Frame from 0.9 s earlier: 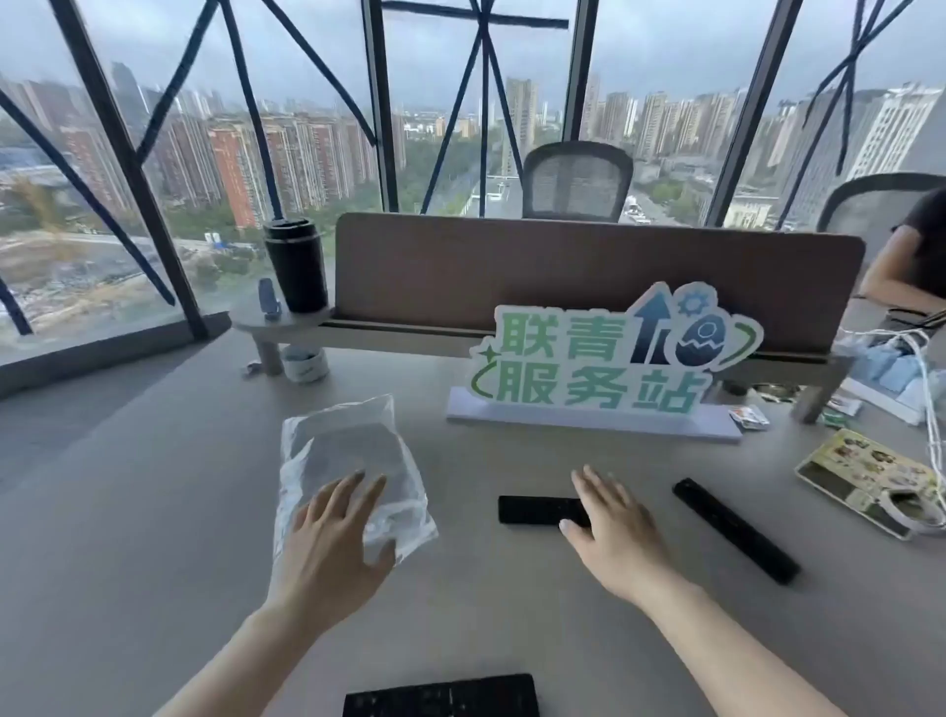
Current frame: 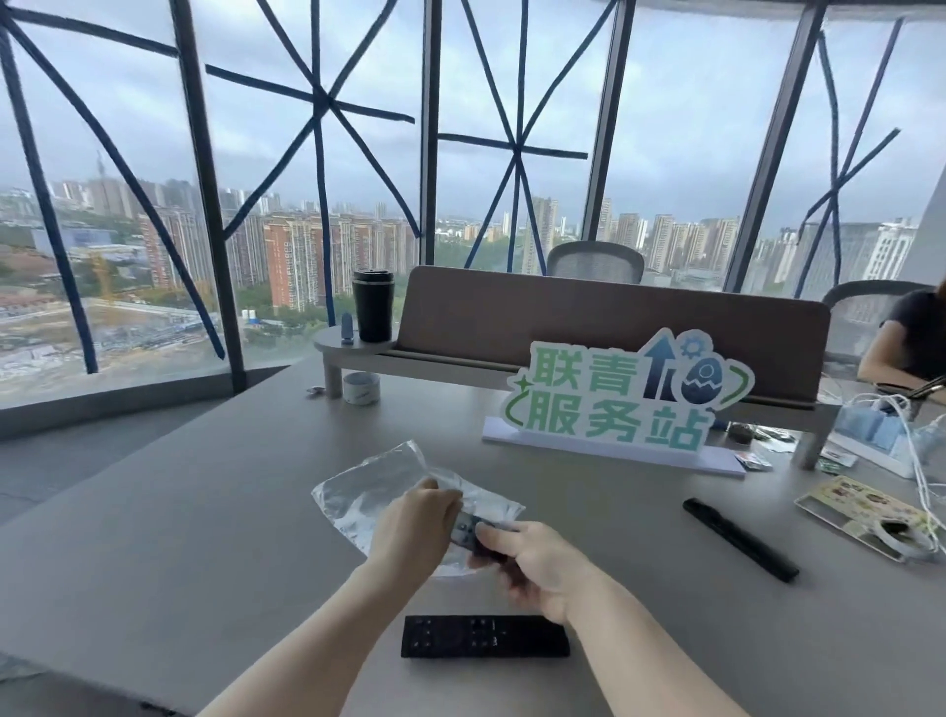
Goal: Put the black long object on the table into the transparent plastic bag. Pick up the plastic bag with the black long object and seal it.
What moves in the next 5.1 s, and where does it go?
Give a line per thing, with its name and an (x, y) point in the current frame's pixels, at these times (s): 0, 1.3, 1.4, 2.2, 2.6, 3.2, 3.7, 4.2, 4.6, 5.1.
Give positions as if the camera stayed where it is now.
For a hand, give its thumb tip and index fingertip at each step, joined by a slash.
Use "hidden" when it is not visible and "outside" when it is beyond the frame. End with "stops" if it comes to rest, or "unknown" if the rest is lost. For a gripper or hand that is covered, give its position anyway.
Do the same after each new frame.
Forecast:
transparent plastic zip bag: (406, 503) (440, 515) (457, 512) (466, 534) (467, 549) (492, 512) (593, 566) (651, 584) (667, 584) (662, 588)
slim black remote control: (741, 540) (741, 540) (731, 534) (639, 578) (518, 575) hidden hidden hidden hidden hidden
left hand: (455, 498)/(453, 513) (519, 481)/(519, 494) (536, 465)/(533, 481) (548, 500)/(546, 523) (522, 518)/(524, 529) (433, 474)/(447, 454) (499, 442)/(508, 419) (580, 420)/(589, 425) (627, 419)/(628, 430) (624, 417)/(626, 430)
right hand: (475, 533)/(471, 549) (710, 569)/(688, 550) (754, 560)/(755, 539) (676, 588)/(694, 607) (569, 571)/(574, 548) (601, 484)/(578, 471) (670, 420)/(665, 430) (666, 412)/(667, 393) (651, 416)/(655, 425) (644, 413)/(641, 422)

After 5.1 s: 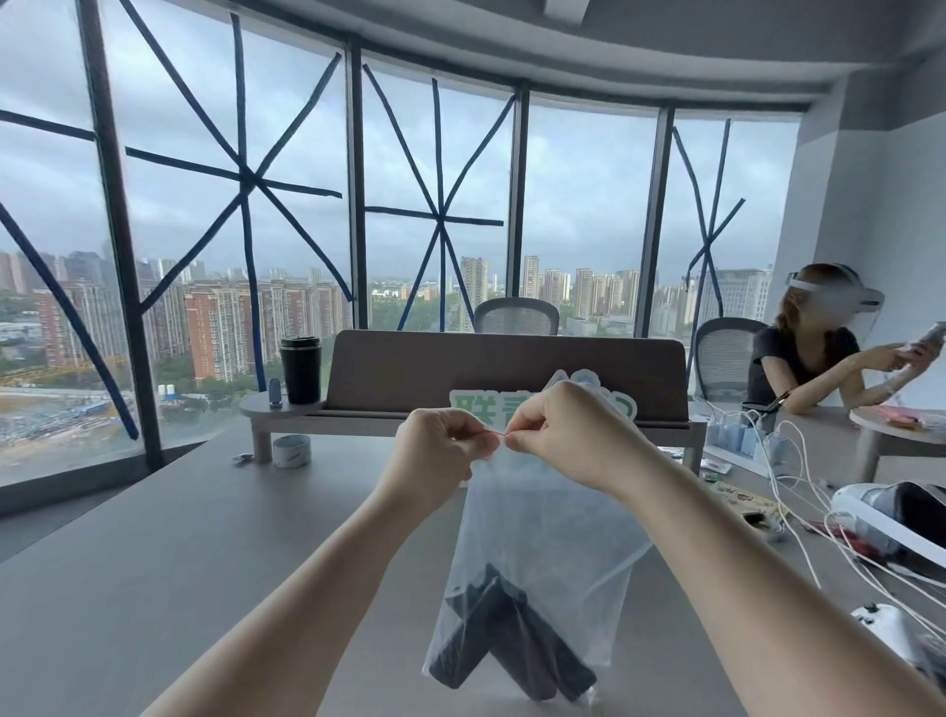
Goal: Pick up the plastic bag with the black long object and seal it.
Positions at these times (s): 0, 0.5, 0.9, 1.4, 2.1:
transparent plastic zip bag: (528, 569) (520, 566) (478, 545) (437, 536) (346, 431)
left hand: (494, 440)/(494, 449) (487, 437)/(486, 448) (420, 424)/(427, 430) (369, 411)/(372, 420) (285, 375)/(290, 371)
right hand: (503, 434)/(504, 442) (500, 428)/(507, 445) (541, 439)/(543, 454) (525, 435)/(544, 454) (396, 369)/(408, 385)

